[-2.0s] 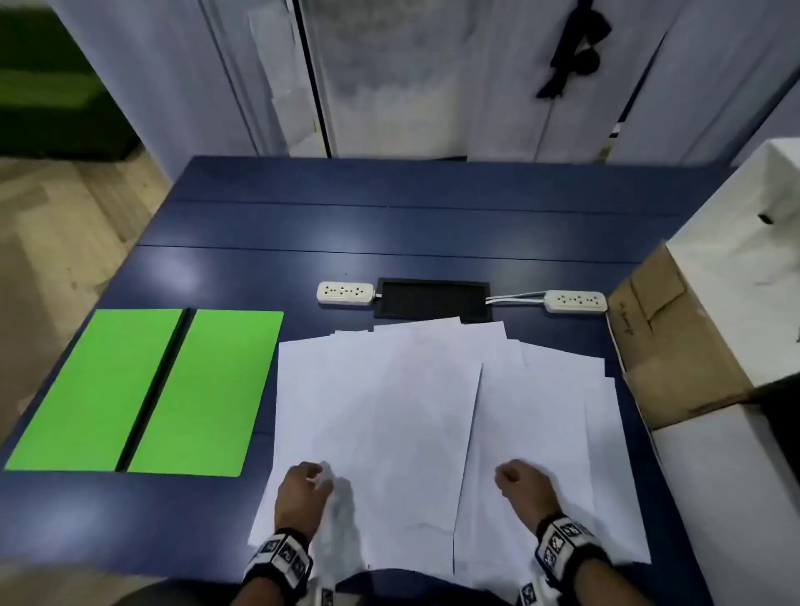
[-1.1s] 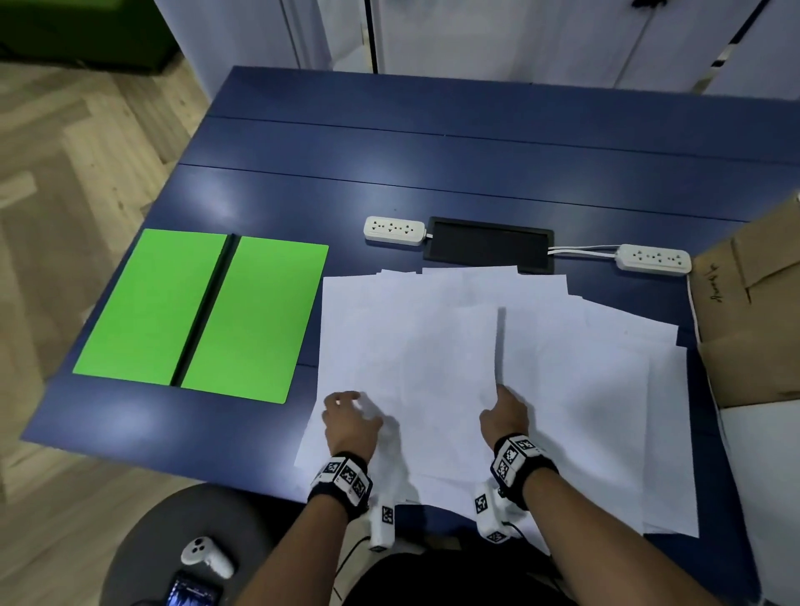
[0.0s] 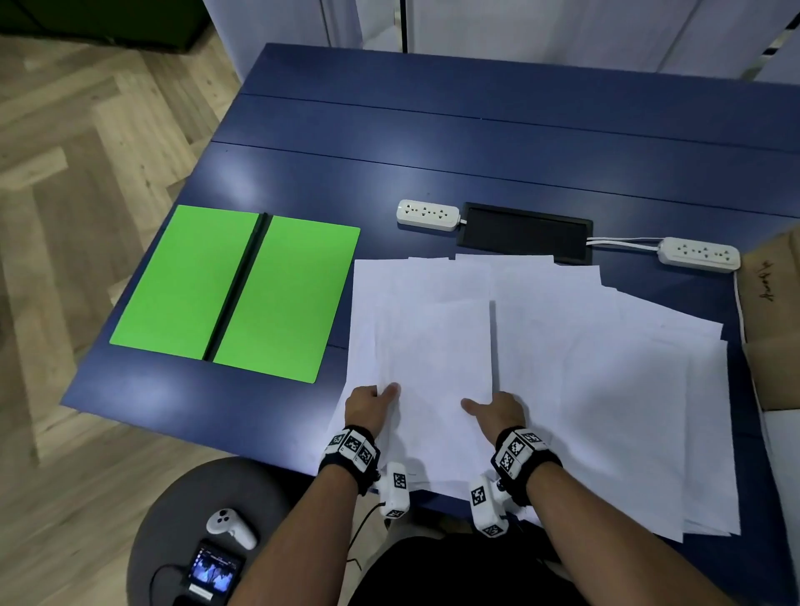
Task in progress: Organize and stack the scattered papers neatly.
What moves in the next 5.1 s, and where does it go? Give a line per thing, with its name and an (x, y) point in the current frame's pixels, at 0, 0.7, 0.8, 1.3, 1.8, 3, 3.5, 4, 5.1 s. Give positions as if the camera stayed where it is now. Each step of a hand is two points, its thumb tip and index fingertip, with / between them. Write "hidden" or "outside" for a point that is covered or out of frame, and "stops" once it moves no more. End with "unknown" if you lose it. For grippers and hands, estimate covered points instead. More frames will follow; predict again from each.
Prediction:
stack of white papers: (435, 385) (432, 384) (426, 382) (419, 380) (473, 387) (468, 383) (468, 380) (464, 379) (445, 383)
left hand: (393, 383)/(381, 405) (352, 400)/(354, 393) (357, 393)/(357, 383) (360, 393)/(354, 386) (361, 397)/(358, 392) (365, 396)/(358, 393) (364, 395)/(357, 397) (362, 395)/(356, 396) (370, 399)/(358, 389)
right hand: (466, 400)/(474, 401) (484, 405)/(495, 387) (486, 408)/(489, 369) (474, 378)/(485, 357) (609, 448)/(687, 449) (559, 391)/(568, 390) (577, 381)/(582, 378) (636, 369)/(645, 354) (521, 405)/(529, 393)

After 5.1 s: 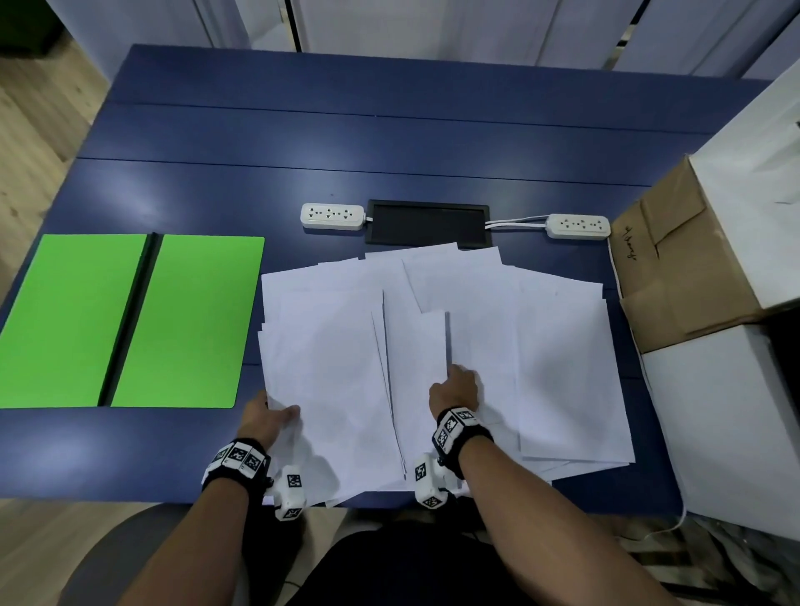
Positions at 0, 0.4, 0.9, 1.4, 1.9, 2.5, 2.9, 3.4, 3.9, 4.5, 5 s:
stack of white papers: (369, 381) (360, 381) (360, 379) (374, 374) (355, 379) (384, 378) stops
left hand: (295, 411)/(283, 404) (294, 411)/(284, 400) (293, 410)/(279, 401) (295, 395)/(287, 402) (297, 410)/(288, 402) stops
right hand: (443, 388)/(449, 376) (422, 375)/(422, 356) (433, 372)/(437, 365) (488, 325)/(491, 325) (382, 390)/(370, 383) (513, 390)/(518, 383) (521, 395)/(570, 380) (513, 395)/(565, 383) (528, 365)/(537, 363) (493, 367)/(498, 354) (504, 387)/(521, 377)

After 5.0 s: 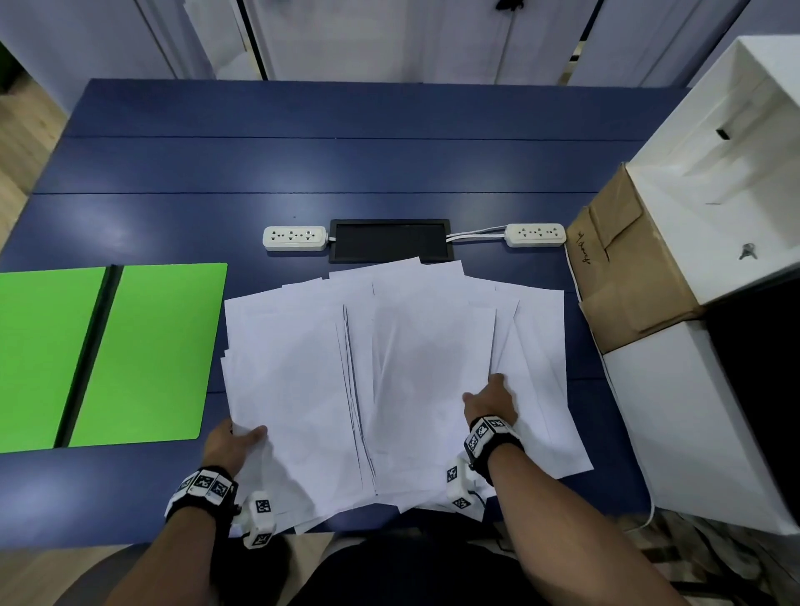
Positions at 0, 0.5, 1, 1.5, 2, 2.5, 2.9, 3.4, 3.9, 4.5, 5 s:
stack of white papers: (350, 395) (353, 398) (356, 395) (349, 399) (352, 397) (350, 400) (354, 394) (362, 397) (357, 395) (326, 392) (321, 407)
left hand: (262, 431)/(250, 426) (262, 431)/(252, 426) (263, 432)/(251, 427) (262, 432)/(248, 429) (262, 431)/(249, 429) (262, 431)/(251, 428) (262, 433)/(250, 428) (263, 431)/(250, 429) (263, 431)/(250, 426) (222, 401)/(235, 419) (260, 432)/(252, 427)
right hand: (470, 397)/(487, 386) (500, 374)/(507, 371) (506, 349)/(510, 348) (577, 294)/(582, 295) (478, 367)/(477, 355) (459, 389)/(468, 386) (476, 368)/(483, 362) (530, 390)/(537, 382) (550, 368)/(548, 357) (378, 383)/(376, 352) (384, 381)/(415, 359)

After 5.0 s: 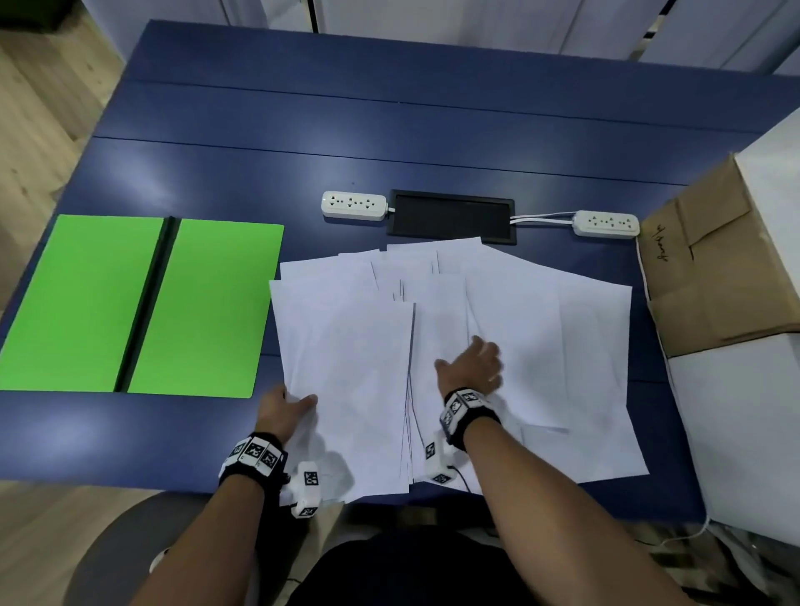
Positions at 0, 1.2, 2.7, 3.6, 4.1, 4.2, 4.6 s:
stack of white papers: (375, 381) (400, 380) (399, 379) (380, 364) (373, 370) (373, 371) (376, 365)
left hand: (313, 399)/(305, 393) (313, 402)/(300, 396) (320, 402)/(305, 403) (291, 360)/(317, 380) (310, 406)/(300, 396) (309, 406)/(304, 394) (306, 389)/(302, 385)
right hand: (440, 362)/(472, 342) (588, 383)/(599, 365) (744, 304)/(734, 302) (467, 328)/(464, 314) (485, 314)/(489, 303) (515, 298)/(515, 290) (444, 346)/(442, 326)

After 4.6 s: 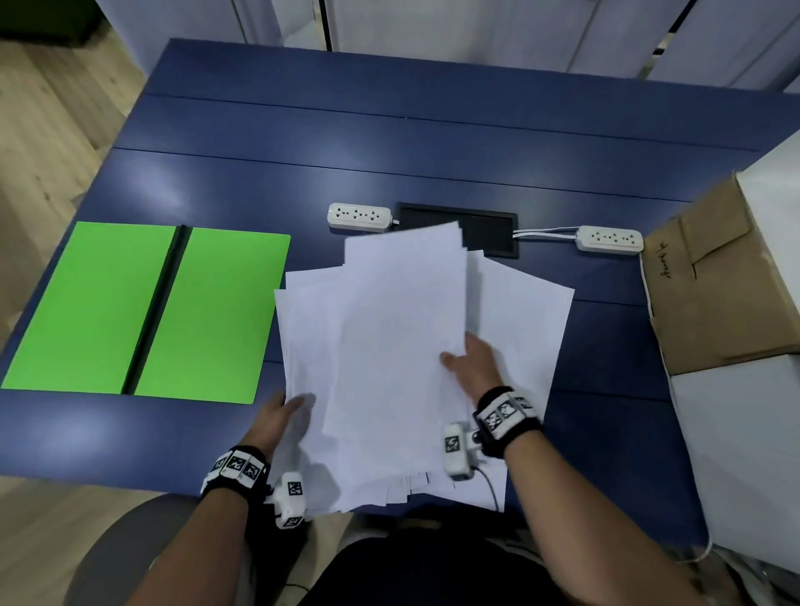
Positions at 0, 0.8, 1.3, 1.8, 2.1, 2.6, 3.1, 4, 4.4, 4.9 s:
stack of white papers: (375, 375) (365, 387) (365, 386) (372, 385) (369, 383) (372, 384) (367, 388) (385, 384) (387, 387) (393, 384)
left hand: (306, 397)/(303, 393) (314, 412)/(304, 401) (312, 413)/(300, 401) (311, 412)/(299, 400) (311, 412)/(301, 397) (313, 412)/(304, 402) (325, 418)/(316, 397) (355, 387)/(344, 385) (360, 390)/(349, 385) (374, 386)/(361, 394)
right hand: (443, 358)/(442, 338) (489, 389)/(507, 380) (469, 375)/(479, 376) (527, 357)/(538, 353) (487, 349)/(502, 341) (498, 354)/(496, 345) (553, 321)/(564, 317) (464, 368)/(467, 377) (461, 377)/(455, 377) (437, 361)/(462, 359)

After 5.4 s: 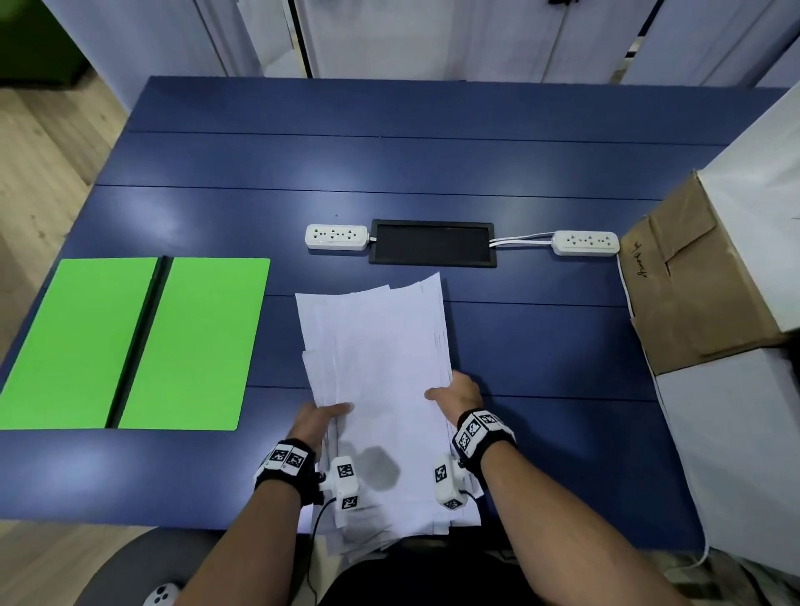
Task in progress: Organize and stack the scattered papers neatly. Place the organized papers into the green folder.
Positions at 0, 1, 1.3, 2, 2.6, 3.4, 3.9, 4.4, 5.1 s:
stack of white papers: (381, 402) (433, 263) (441, 292) (428, 302) (434, 289) (430, 293) (430, 288) (431, 291) (430, 298)
left hand: (354, 408)/(348, 407) (375, 334)/(372, 316) (393, 344)/(389, 323) (395, 348)/(390, 318) (390, 324)/(388, 304) (396, 336)/(387, 304) (392, 338)/(388, 316) stops
right hand: (426, 395)/(430, 388) (482, 325)/(488, 321) (480, 335)/(486, 321) (470, 341)/(475, 317) (474, 302)/(474, 305) (495, 257)/(510, 239) (495, 250)/(505, 236) (495, 251)/(510, 237) (521, 218)/(523, 256)

